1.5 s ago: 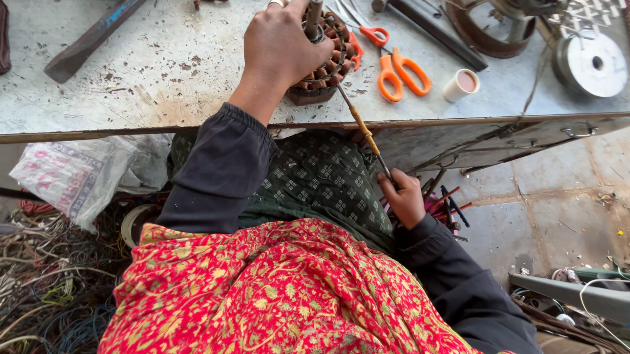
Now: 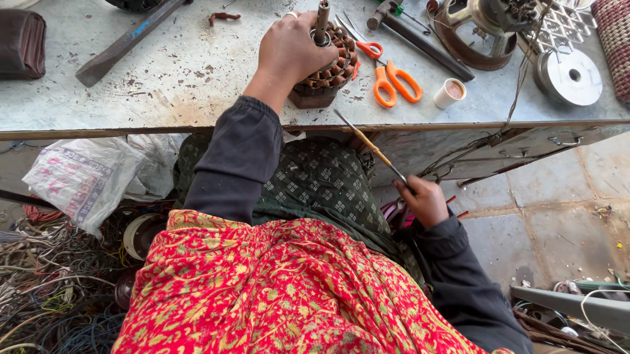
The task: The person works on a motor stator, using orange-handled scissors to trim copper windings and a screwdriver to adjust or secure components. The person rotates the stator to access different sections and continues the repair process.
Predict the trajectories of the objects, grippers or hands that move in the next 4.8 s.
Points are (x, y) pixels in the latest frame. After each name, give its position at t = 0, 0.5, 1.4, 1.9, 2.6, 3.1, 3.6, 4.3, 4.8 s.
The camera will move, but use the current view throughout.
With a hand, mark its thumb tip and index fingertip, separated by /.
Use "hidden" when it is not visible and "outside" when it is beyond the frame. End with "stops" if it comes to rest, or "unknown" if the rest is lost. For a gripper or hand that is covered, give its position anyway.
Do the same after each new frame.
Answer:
copper-wound motor stator with shaft: (323, 58) (326, 50) (319, 62) (321, 63) (318, 65) (319, 70) (324, 69) (315, 63) (319, 63)
long screwdriver with yellow-wrapped shaft: (377, 152) (377, 136) (380, 138) (380, 140) (362, 144) (359, 146) (391, 144) (352, 137) (372, 143)
left hand: (332, 47)/(319, 23) (337, 38)/(300, 14) (342, 54)/(295, 10) (342, 53)/(311, 20) (331, 45)/(300, 34) (331, 54)/(307, 50) (331, 48)/(304, 29) (330, 52)/(306, 50) (329, 55)/(312, 40)
right hand: (395, 182)/(413, 191) (390, 180)/(403, 188) (397, 189)/(406, 195) (400, 188)/(410, 195) (375, 186)/(374, 190) (371, 176)/(380, 182) (422, 190)/(428, 192) (364, 166)/(373, 173) (376, 179)/(379, 183)

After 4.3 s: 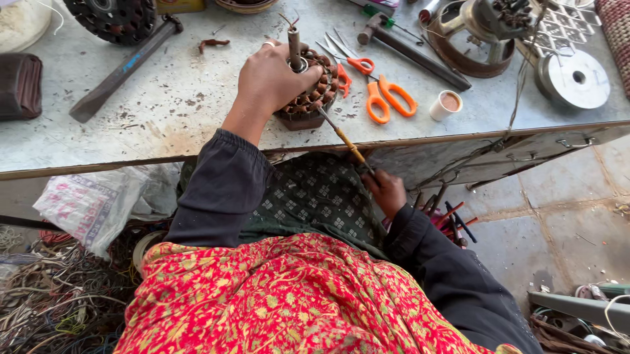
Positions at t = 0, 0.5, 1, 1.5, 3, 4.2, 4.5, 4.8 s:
copper-wound motor stator with shaft: (304, 82) (309, 81) (307, 79) (309, 82) (293, 72) (307, 81) (308, 85) (312, 87)
long screwdriver with yellow-wrapped shaft: (351, 148) (369, 155) (378, 141) (308, 62) (369, 163) (360, 167) (352, 165) (352, 161)
left hand: (318, 70)/(295, 69) (318, 73)/(301, 58) (315, 69)/(304, 54) (319, 68)/(299, 52) (305, 62)/(287, 39) (326, 71)/(301, 67) (319, 73)/(304, 62) (321, 76)/(309, 58)
right hand: (364, 177)/(374, 183) (375, 191)/(379, 195) (381, 187)/(385, 185) (316, 115)/(329, 106) (410, 227)/(405, 199) (381, 220)/(385, 200) (367, 209)/(374, 202) (364, 200)/(373, 192)

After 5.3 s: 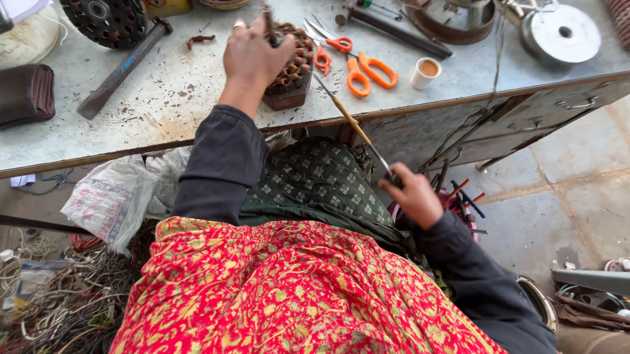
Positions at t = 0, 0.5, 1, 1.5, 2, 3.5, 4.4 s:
copper-wound motor stator with shaft: (283, 58) (286, 61) (287, 62) (293, 60) (292, 61) (299, 67) (299, 64)
long screwdriver with yellow-wrapped shaft: (359, 132) (353, 140) (359, 137) (359, 136) (366, 134) (376, 135) (360, 144)
left hand: (286, 38)/(266, 31) (309, 52)/(262, 31) (307, 48)/(266, 28) (311, 46)/(283, 38) (314, 54)/(285, 46) (316, 54)/(285, 37) (311, 53)/(281, 23)
right hand: (382, 184)/(391, 177) (380, 194)/(387, 183) (387, 195)/(394, 182) (386, 194)/(392, 185) (396, 192)/(405, 183) (403, 181)/(406, 174) (373, 187)/(374, 193)

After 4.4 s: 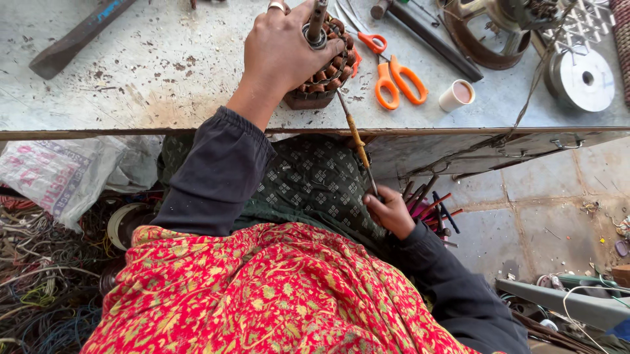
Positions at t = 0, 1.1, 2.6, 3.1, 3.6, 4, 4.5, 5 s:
long screwdriver with yellow-wrapped shaft: (360, 149) (367, 148) (373, 141) (383, 140) (382, 141) (380, 142) (375, 140) (354, 138)
left hand: (338, 47)/(309, 1) (340, 48)/(312, 22) (342, 42)/(304, 10) (348, 39)/outside (348, 46)/(315, 24) (347, 48)/(317, 18) (344, 48)/(318, 22) (338, 65)/(330, 29)
right hand: (366, 197)/(366, 203) (372, 193)/(381, 195) (386, 198)/(391, 205) (393, 198)/(400, 205) (396, 200)/(403, 203) (396, 200)/(402, 203) (387, 190)/(393, 195) (360, 172)/(376, 179)

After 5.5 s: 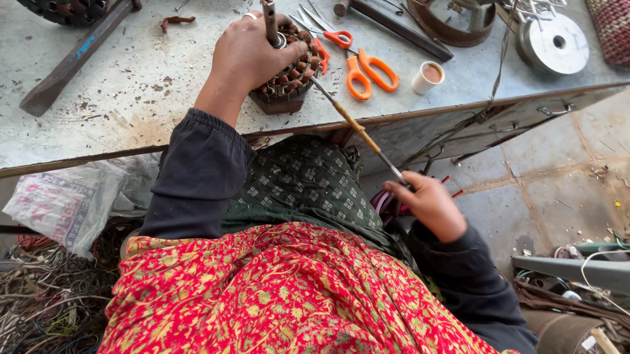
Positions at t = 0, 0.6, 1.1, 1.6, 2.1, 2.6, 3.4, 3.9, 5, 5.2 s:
copper-wound motor stator with shaft: (283, 61) (284, 62) (282, 69) (285, 61) (292, 56) (293, 50) (290, 64) (287, 55) stops
long screwdriver with yellow-wrapped shaft: (361, 132) (355, 131) (340, 141) (351, 140) (365, 135) (366, 127) (340, 140) (348, 132) (346, 139) (352, 139)
left hand: (303, 48)/(286, 25) (302, 46)/(283, 21) (302, 71)/(294, 34) (299, 48)/(278, 39) (301, 35)/(269, 21) (306, 34)/(277, 25) (307, 59)/(284, 35) (304, 42)/(292, 18) (313, 51)/(282, 17) (310, 47)/(281, 14)
right hand: (386, 187)/(393, 189) (372, 170)/(381, 175) (353, 168)/(371, 171) (369, 187)/(378, 189) (392, 192)/(392, 192) (388, 179)/(391, 181) (351, 170)/(367, 173) (363, 171)/(374, 177) (368, 199)/(379, 200) (373, 198)/(381, 200)

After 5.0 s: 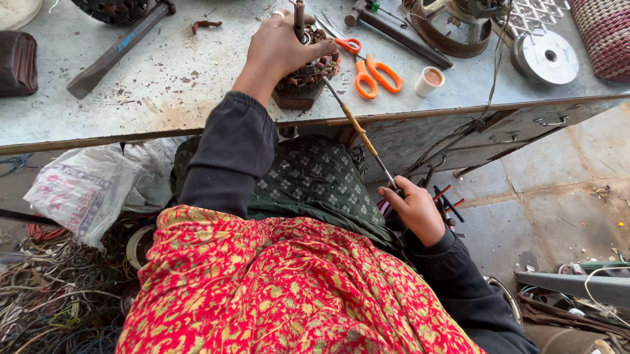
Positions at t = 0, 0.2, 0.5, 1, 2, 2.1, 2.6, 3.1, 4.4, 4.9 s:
copper-wound motor stator with shaft: (306, 57) (308, 57) (311, 61) (309, 65) (307, 60) (310, 59) (314, 51) (316, 55) (315, 60) (322, 70)
long screwdriver with yellow-wrapped shaft: (362, 135) (368, 134) (391, 135) (360, 141) (374, 131) (370, 135) (408, 105) (362, 121) (343, 140) (396, 103)
left hand: (337, 52)/(309, 22) (334, 48)/(309, 19) (329, 46)/(299, 23) (323, 55)/(304, 29) (332, 34)/(288, 20) (337, 31)/(287, 16) (337, 27)/(285, 21) (332, 26)/(290, 31) (334, 33)/(294, 32) (334, 41)/(306, 48)
right hand: (381, 191)/(391, 193) (386, 189)/(394, 193) (415, 181)/(428, 182) (375, 181)/(392, 186) (394, 190)/(401, 189) (394, 191)/(400, 187) (445, 142)/(462, 145) (382, 167)/(391, 169) (357, 186)/(342, 201) (403, 150)/(390, 162)

